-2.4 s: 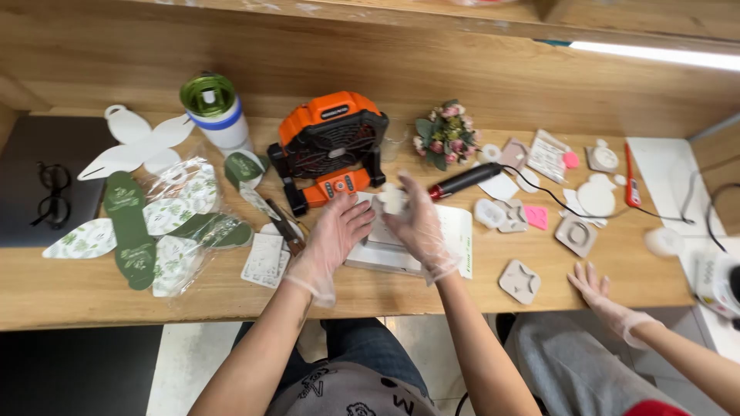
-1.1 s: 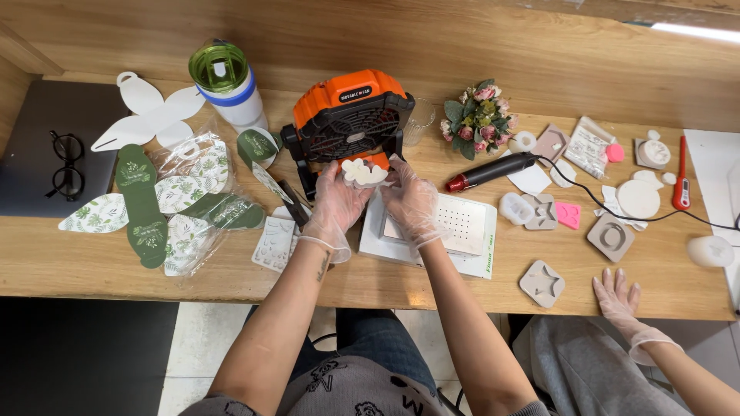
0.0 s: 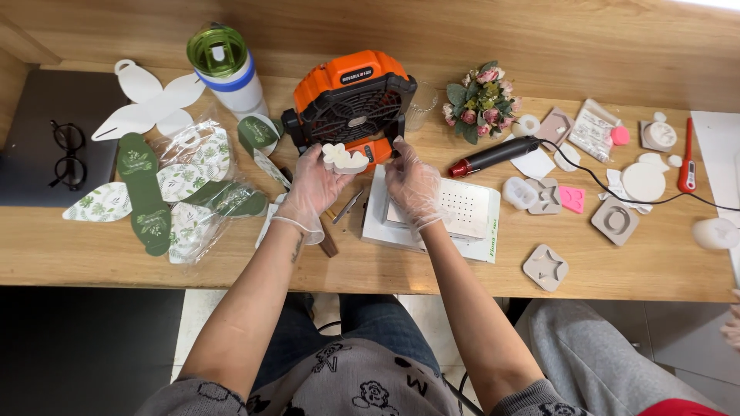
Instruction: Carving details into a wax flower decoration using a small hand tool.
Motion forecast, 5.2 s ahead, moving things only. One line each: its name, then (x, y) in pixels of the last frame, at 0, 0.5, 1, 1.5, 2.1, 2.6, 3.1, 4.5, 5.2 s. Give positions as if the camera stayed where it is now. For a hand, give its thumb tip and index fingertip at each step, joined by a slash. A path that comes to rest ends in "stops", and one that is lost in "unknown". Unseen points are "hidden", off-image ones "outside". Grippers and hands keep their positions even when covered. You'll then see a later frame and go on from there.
white wax flower decoration: (343, 159) (350, 182) (259, 223) (305, 194) (385, 167) (384, 182) stops
wooden-handled carving tool: hidden hidden hidden hidden (472, 152) (444, 143) (443, 164) stops
left hand: (316, 142)/(340, 143) (320, 168)/(340, 166) (208, 218)/(246, 202) (268, 177)/(296, 170) (361, 147)/(386, 148) (377, 149)/(390, 165) (380, 145)/(391, 161) (387, 141)/(391, 161) (387, 147)/(391, 169)
right hand: (388, 170)/(395, 145) (403, 158)/(408, 136) (337, 215)/(340, 213) (336, 250)/(335, 240) (486, 187)/(469, 145) (443, 142)/(440, 140) (421, 162)/(430, 164) stops

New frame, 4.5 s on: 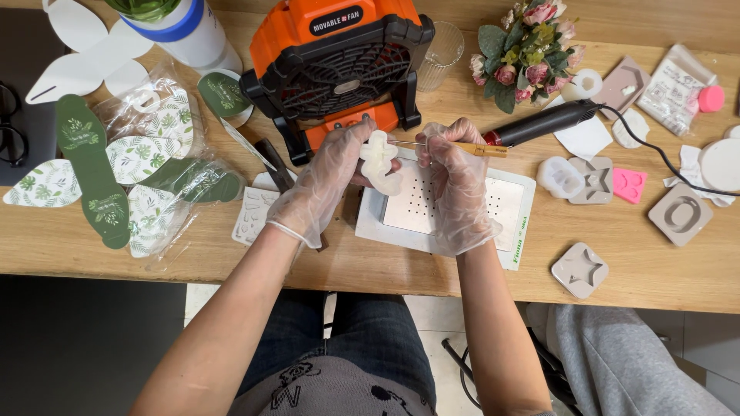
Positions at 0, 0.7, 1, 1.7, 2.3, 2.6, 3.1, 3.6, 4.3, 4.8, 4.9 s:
white wax flower decoration: (379, 164) (379, 169) (379, 171) (377, 173) (391, 196) (430, 184) (427, 190) stops
wooden-handled carving tool: (460, 147) (457, 148) (458, 148) (457, 148) (524, 196) (532, 204) (543, 215) (522, 184) (519, 188) stops
left hand: (380, 115)/(387, 140) (380, 123)/(388, 150) (378, 127)/(385, 152) (379, 129)/(383, 155) (430, 167)/(421, 165) (440, 217)/(447, 141) (427, 213)/(434, 161) (439, 219)/(439, 170) (442, 220)/(439, 171) stops
right hand: (430, 145)/(441, 149) (430, 146)/(442, 149) (431, 145)/(443, 149) (430, 142)/(440, 145) (504, 178)/(506, 180) (519, 179)/(510, 173) (536, 190)/(524, 173) (517, 164)/(497, 174) (507, 167)/(494, 189) (507, 165)/(491, 185) (513, 167)/(493, 186)

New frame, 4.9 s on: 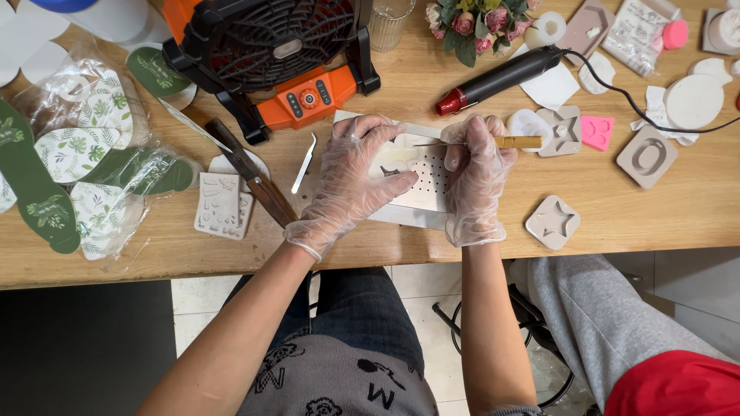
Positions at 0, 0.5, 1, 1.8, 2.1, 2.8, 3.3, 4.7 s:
left hand: (414, 179)/(405, 131) (412, 179)/(403, 132) (414, 179)/(404, 132) (410, 193)/(413, 148) stops
right hand: (478, 118)/(460, 141) (481, 114)/(459, 136) (468, 115)/(460, 135) (489, 116)/(483, 133) (480, 117)/(474, 137) (470, 116)/(463, 137) stops

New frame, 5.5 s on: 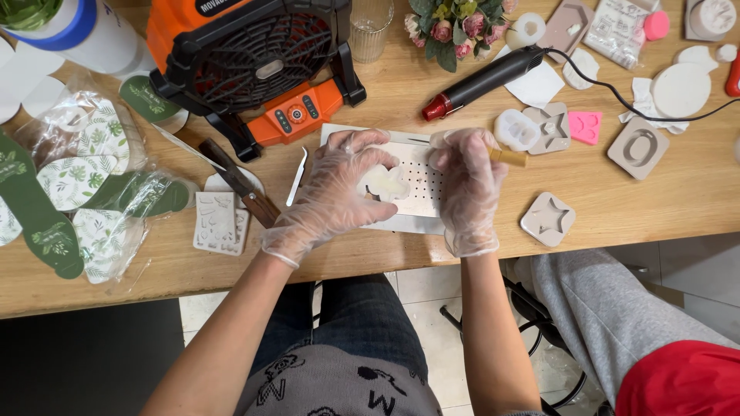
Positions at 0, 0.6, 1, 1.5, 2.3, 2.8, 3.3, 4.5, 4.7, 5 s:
wooden-handled carving tool: (481, 151) (466, 158) stops
left hand: (393, 205)/(393, 167) (382, 185)/(381, 145) (392, 206)/(390, 157) (393, 206)/(392, 157) (394, 209)/(390, 163) stops
right hand: (472, 131)/(453, 140) (450, 142)/(447, 153) (452, 141)/(453, 152) stops

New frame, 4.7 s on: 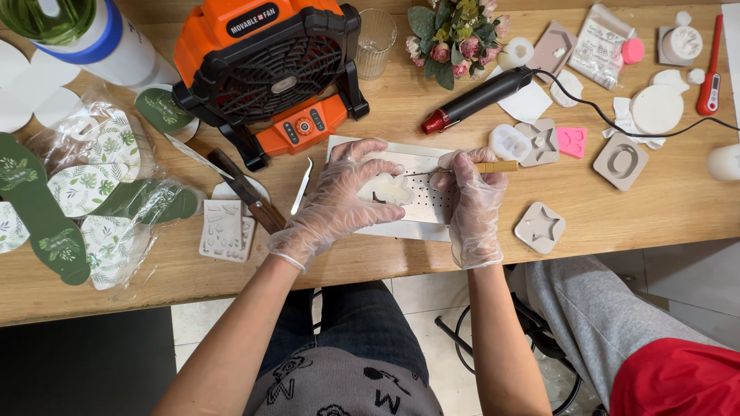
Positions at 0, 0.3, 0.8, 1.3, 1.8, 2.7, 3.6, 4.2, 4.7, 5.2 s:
wooden-handled carving tool: (469, 168) (470, 168) (466, 168) (472, 167) (467, 167) (471, 164) (419, 44) (493, 105) (472, 186) (486, 206)
left hand: (401, 220)/(399, 176) (400, 221)/(399, 176) (401, 218)/(399, 175) (400, 219)/(398, 176) (401, 221)/(400, 175) (401, 214)/(402, 175) (344, 212)/(340, 182) (371, 234)/(357, 178) (393, 216)/(385, 164) (393, 212)/(386, 167)
right hand: (458, 155)/(459, 162) (459, 154)/(460, 164) (453, 155)/(454, 163) (464, 152)/(465, 160) (454, 152)/(457, 160) (463, 150)/(460, 159) (394, 48)/(395, 35) (468, 93)/(463, 92) (463, 180)/(469, 180) (472, 193)/(480, 200)

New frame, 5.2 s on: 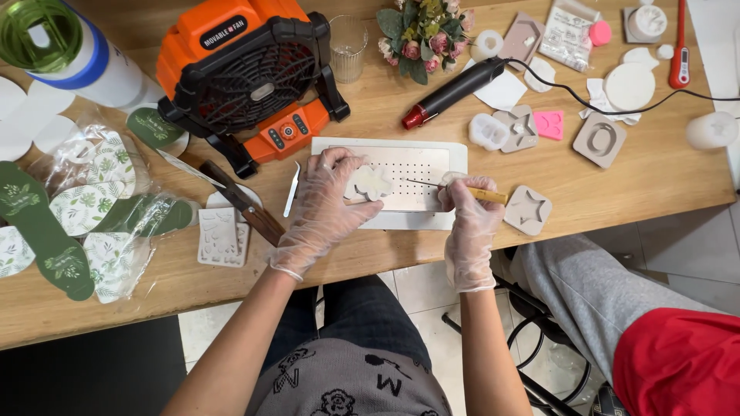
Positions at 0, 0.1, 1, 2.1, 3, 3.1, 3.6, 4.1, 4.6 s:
white wax flower decoration: (369, 181) (370, 181) (369, 181) (376, 179) (374, 165) stops
wooden-handled carving tool: (465, 191) (462, 190) (458, 190) (461, 204) (425, 194) stops
left hand: (378, 205)/(367, 163) (378, 205)/(367, 162) (376, 204)/(366, 163) (376, 206)/(380, 153) (369, 195)/(360, 158) stops
right hand: (450, 180)/(459, 186) (447, 182)/(454, 186) (444, 180)/(448, 185) (462, 203)/(462, 197) (413, 190)/(421, 191) (411, 192)/(418, 195) stops

